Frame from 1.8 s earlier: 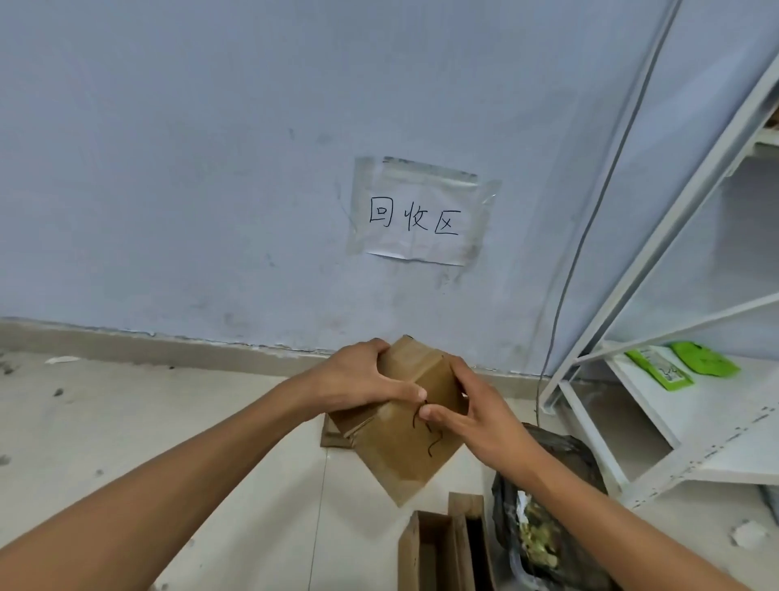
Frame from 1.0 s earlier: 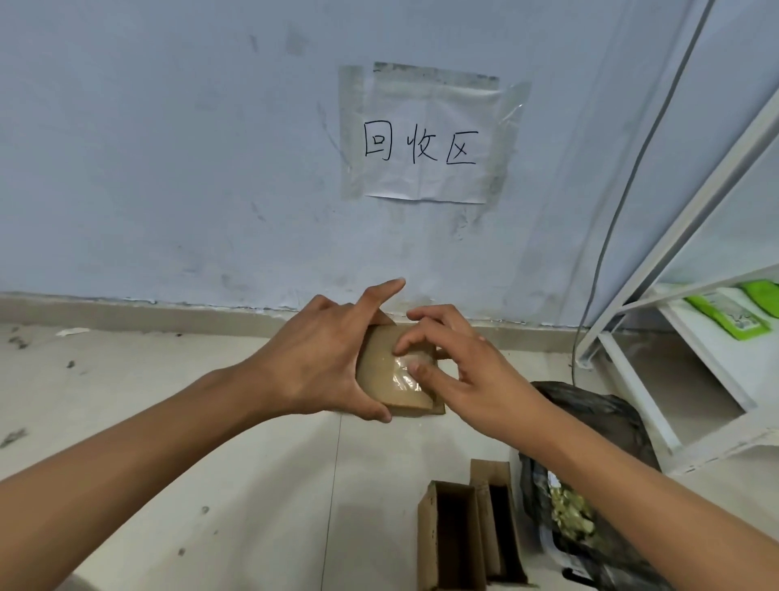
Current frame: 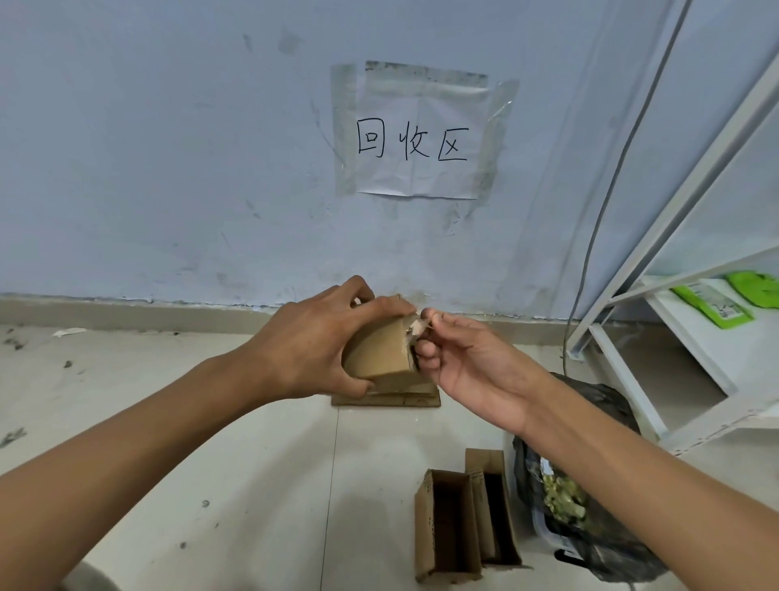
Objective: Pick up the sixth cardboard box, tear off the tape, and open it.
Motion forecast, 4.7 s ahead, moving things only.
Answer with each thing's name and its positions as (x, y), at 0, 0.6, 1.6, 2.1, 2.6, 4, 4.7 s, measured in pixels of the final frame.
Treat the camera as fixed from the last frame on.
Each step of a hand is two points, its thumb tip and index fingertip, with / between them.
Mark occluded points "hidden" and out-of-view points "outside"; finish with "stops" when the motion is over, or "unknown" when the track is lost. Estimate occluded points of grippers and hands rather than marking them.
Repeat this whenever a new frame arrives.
brown cardboard box marked 2-2: (375, 353) (387, 399) (369, 353) (367, 345) (357, 339) (352, 345) (359, 344)
strip of clear packing tape: (416, 329) (406, 337) (413, 338) (402, 331) (393, 327) (394, 340) (416, 346)
left hand: (376, 390)/(410, 305) (415, 375)/(402, 310) (409, 357)/(400, 308) (402, 344)/(389, 297) (391, 350)/(384, 294) (384, 363)/(381, 308) (384, 361)/(381, 302)
right hand: (424, 317)/(425, 319) (415, 321)/(415, 319) (433, 318)/(447, 311) (415, 330)/(403, 324) (399, 326)/(398, 327) (404, 334)/(408, 346) (419, 339)/(418, 347)

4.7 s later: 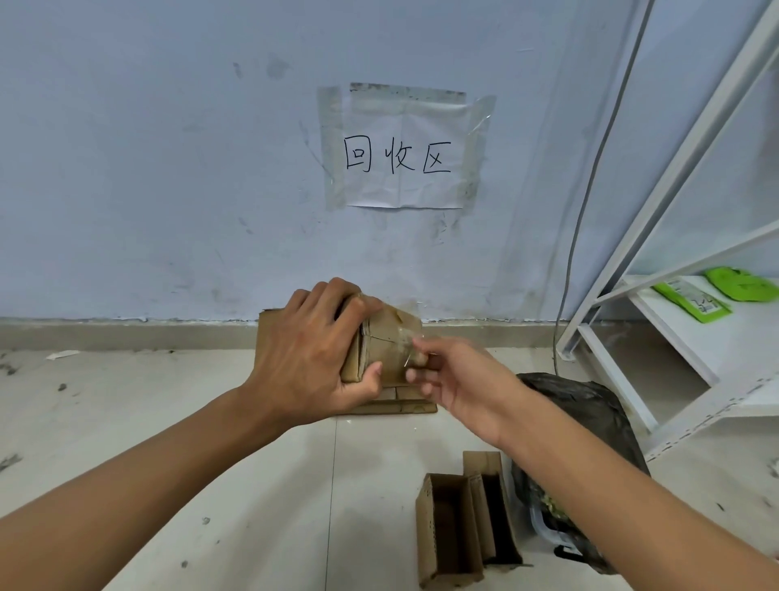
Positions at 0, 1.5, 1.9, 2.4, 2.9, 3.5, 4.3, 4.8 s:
brown cardboard box marked 2-2: (353, 349) (360, 353) (369, 349) (364, 353) (378, 359) (389, 359) (386, 347) (393, 362)
strip of clear packing tape: (408, 349) (411, 347) (422, 342) (403, 345) (432, 351) (449, 347) (440, 334) (438, 341)
left hand: (378, 364)/(372, 309) (356, 359)/(351, 313) (368, 358)/(362, 309) (367, 366)/(359, 317) (370, 376)/(375, 332) (410, 388)/(384, 328) (401, 380)/(378, 316) (407, 400)/(384, 318)
right hand: (410, 343)/(410, 350) (421, 339)/(417, 333) (424, 329)/(437, 342) (398, 347)/(411, 346) (427, 342)/(434, 356) (458, 336)/(470, 342) (440, 329)/(441, 328) (432, 349)/(430, 348)

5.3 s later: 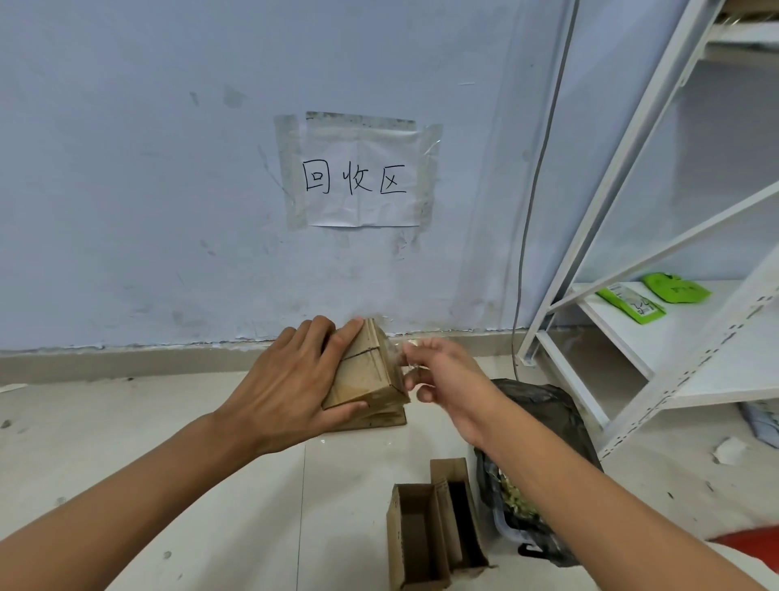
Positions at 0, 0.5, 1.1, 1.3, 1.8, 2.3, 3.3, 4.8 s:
brown cardboard box marked 2-2: (353, 370) (372, 364) (367, 363) (368, 365) (405, 352) (481, 387) (441, 389) (356, 339)
strip of clear packing tape: (398, 355) (416, 348) (407, 345) (408, 350) (454, 342) (556, 412) (529, 453) hidden
left hand: (366, 399)/(352, 318) (381, 395)/(372, 312) (378, 394)/(369, 312) (379, 397)/(371, 315) (413, 385)/(407, 297) (490, 417)/(488, 351) (455, 418)/(454, 362) (304, 288)/(318, 299)
right hand: (404, 349)/(403, 354) (421, 342)/(415, 346) (408, 346)/(407, 349) (407, 352)/(410, 351) (451, 347)/(451, 346) (559, 408)/(560, 411) (530, 442)/(530, 445) (387, 304)/(384, 292)

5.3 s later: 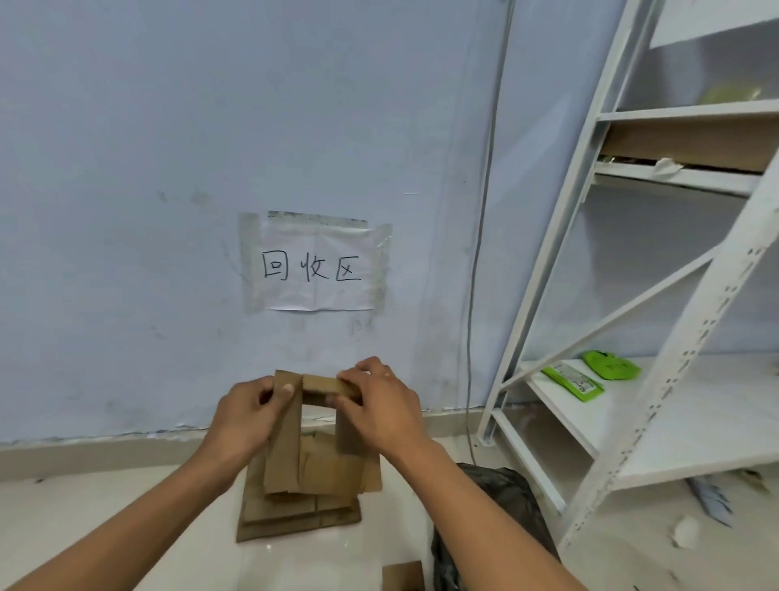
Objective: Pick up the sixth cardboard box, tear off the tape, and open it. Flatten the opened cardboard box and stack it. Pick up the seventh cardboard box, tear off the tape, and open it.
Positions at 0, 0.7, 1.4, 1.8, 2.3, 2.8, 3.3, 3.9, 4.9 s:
brown cardboard box marked 2-2: (320, 439) (325, 403) (303, 419) (303, 447) (288, 442) (301, 469) (301, 465) (298, 469) (278, 493)
small brown cardboard box: outside outside outside outside outside outside outside outside (302, 449)
left hand: (290, 379)/(300, 390) (263, 417)/(273, 403) (262, 430)/(261, 429) (270, 449)/(266, 448) (268, 434)/(245, 450) (281, 463)/(262, 451) (281, 456)/(272, 450) (336, 500)/(322, 477) (270, 426)/(277, 436)
right hand: (330, 392)/(342, 383) (389, 351)/(372, 369) (341, 424)/(345, 417) (336, 455)/(342, 459) (321, 434)/(317, 439) (326, 462)/(350, 462) (330, 450)/(337, 458) (358, 555)/(363, 530) (343, 388)/(351, 385)

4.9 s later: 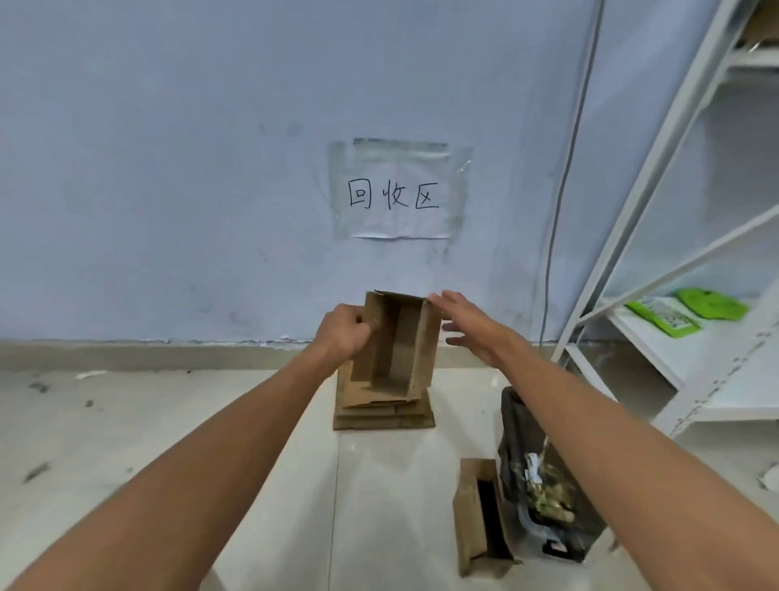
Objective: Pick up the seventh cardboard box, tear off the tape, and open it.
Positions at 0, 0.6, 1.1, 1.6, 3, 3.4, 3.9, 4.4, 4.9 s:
small brown cardboard box: (392, 347) (365, 333) (352, 339) (361, 329) (351, 333) (354, 329) (347, 357) (355, 366) (362, 371)
strip of clear packing tape: hidden (393, 300) (375, 318) (380, 313) (375, 311) (375, 318) (373, 311) (383, 305) (387, 312)
left hand: (368, 323)/(373, 333) (323, 279)/(334, 262) (351, 360)/(353, 291) (362, 357)/(361, 287) (354, 357)/(348, 293) (354, 354)/(349, 291) (364, 359)/(350, 295) (378, 350)/(368, 294) (384, 351)/(369, 300)
right hand: (430, 294)/(435, 297) (374, 344)/(380, 275) (370, 324)/(371, 301) (368, 325)/(378, 299) (379, 304)/(385, 311) (367, 323)/(379, 323) (376, 305)/(375, 312) (395, 303)/(394, 303) (406, 296)/(416, 296)

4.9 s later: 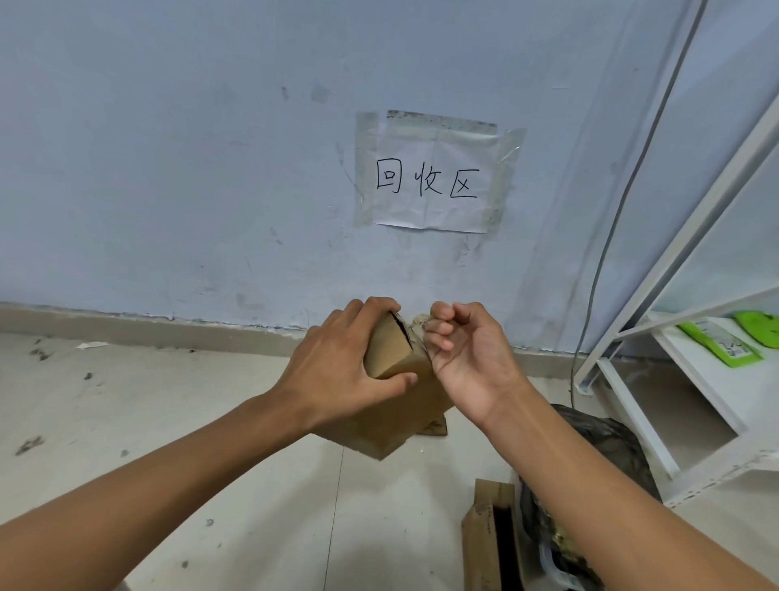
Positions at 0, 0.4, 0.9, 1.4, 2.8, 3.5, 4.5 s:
small brown cardboard box: (380, 390) (380, 364) (377, 347) (381, 352) (365, 361) (372, 363) (372, 370)
strip of clear packing tape: (417, 328) (414, 327) (402, 333) (390, 343) (395, 349) (414, 348) (411, 352)
left hand: (412, 378)/(397, 311) (394, 388)/(394, 316) (394, 379)/(387, 309) (399, 392)/(386, 313) (411, 391)/(387, 336) (420, 399)/(393, 347) (415, 401)/(390, 351)
right hand: (443, 309)/(455, 312) (437, 308)/(437, 315) (404, 324)/(404, 333) (399, 336)/(398, 344) (402, 351)/(402, 357) (423, 345)/(428, 354) (412, 350)/(418, 361)

